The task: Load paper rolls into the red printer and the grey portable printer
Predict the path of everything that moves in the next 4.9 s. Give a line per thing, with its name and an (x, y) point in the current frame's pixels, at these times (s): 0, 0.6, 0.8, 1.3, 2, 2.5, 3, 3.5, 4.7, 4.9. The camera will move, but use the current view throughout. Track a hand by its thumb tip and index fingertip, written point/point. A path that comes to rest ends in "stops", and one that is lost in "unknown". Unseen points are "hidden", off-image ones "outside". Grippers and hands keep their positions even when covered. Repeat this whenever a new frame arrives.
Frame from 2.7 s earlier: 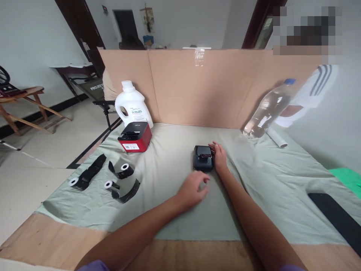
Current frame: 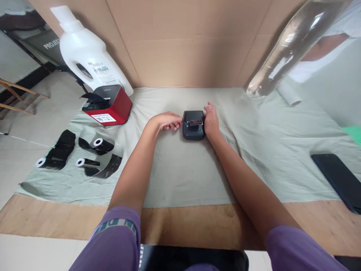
left hand: (182, 125)/(181, 125) (183, 125)/(180, 125) (182, 125)/(180, 124) (183, 125)/(181, 124) (182, 125)/(180, 124) (181, 120)/(181, 116) (184, 119)/(181, 118) (176, 123)/(173, 118) (175, 124)/(173, 120) (172, 124)/(171, 119)

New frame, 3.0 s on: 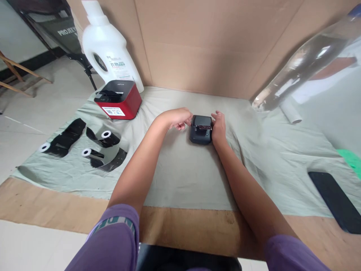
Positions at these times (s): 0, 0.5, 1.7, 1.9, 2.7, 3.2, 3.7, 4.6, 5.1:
thin black paper roll: hidden hidden hidden hidden (202, 127) (202, 127) (204, 123) (127, 124) (131, 131)
left hand: (194, 123)/(192, 122) (185, 126)/(183, 121) (184, 127)/(183, 123) (182, 127)/(181, 122) (193, 109)/(191, 113) (201, 112)/(198, 115) (201, 124)/(205, 123) (128, 127)/(126, 120) (114, 131)/(110, 125)

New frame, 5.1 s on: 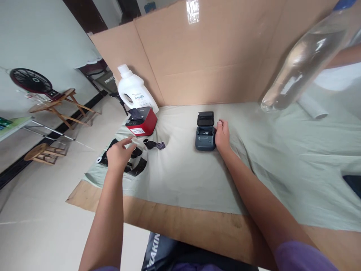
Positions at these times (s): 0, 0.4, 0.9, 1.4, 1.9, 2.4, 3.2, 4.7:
black paper roll with white ends: (131, 166) (131, 166) (129, 161) (186, 126) (200, 129) (205, 131) (204, 133) (203, 136)
left hand: (138, 146)/(135, 141) (118, 161)/(119, 157) (131, 165)/(128, 155) (188, 128)/(187, 120) (198, 126)/(196, 120) (211, 152)/(207, 139) (208, 152)/(210, 145) (206, 154)/(211, 154)
right hand: (219, 120)/(218, 119) (219, 122)/(215, 119) (219, 122)/(217, 121) (218, 122)/(218, 119) (204, 129)/(201, 125) (210, 127)/(210, 123) (210, 130)/(208, 126) (205, 126)/(204, 120)

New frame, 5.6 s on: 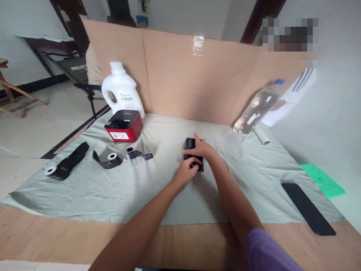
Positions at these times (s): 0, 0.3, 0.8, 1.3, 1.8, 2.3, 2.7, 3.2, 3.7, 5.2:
grey portable printer: (191, 151) (196, 148) (255, 145) (253, 145) (258, 147) stops
red printer with black lid: (124, 126) (124, 126) (124, 126) (124, 126) (124, 126) (124, 124) (157, 120) (196, 149) (194, 150) (194, 152)
left hand: (197, 166)/(201, 164) (203, 170)/(207, 162) (205, 172)/(209, 166) (205, 171)/(209, 167) (130, 120)/(133, 117) (114, 122)/(116, 117) (142, 122)/(141, 110) (187, 155)/(184, 139) (186, 156)/(185, 148) (185, 156)/(184, 149)
right hand: (184, 152)/(194, 134) (191, 148)/(200, 134) (250, 146)/(260, 137) (249, 145)/(259, 137) (170, 142)/(170, 131) (119, 136)/(133, 113) (153, 136)/(173, 112) (193, 162)/(210, 142) (192, 163)/(208, 143) (195, 164)/(209, 145)

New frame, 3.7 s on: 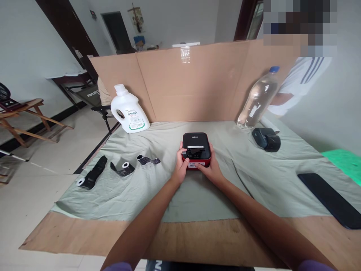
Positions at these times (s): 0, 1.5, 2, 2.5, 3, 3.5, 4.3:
right hand: (195, 163)/(208, 142) (197, 163)/(209, 144) (199, 162)/(208, 144) (199, 162)/(208, 145) (200, 162)/(208, 145) (199, 162)/(206, 146) (199, 162)/(205, 150)

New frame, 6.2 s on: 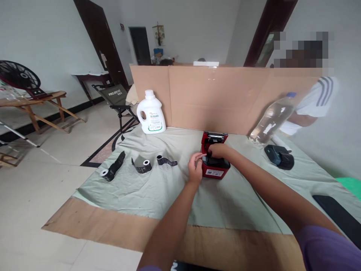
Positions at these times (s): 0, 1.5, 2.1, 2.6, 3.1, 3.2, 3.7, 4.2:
black paper roll with white ends: (108, 175) (108, 175) (118, 172) (128, 156) (215, 143) (216, 146) (214, 149) (212, 150)
small black paper roll with white ends: (215, 155) hidden (157, 145) stops
right hand: (213, 156)/(211, 157) (130, 151)/(126, 144) (125, 172)/(115, 169) (124, 157)/(130, 156) (220, 142)/(214, 140) (220, 143)/(215, 142) (214, 146)/(210, 146) (216, 147)/(214, 144)

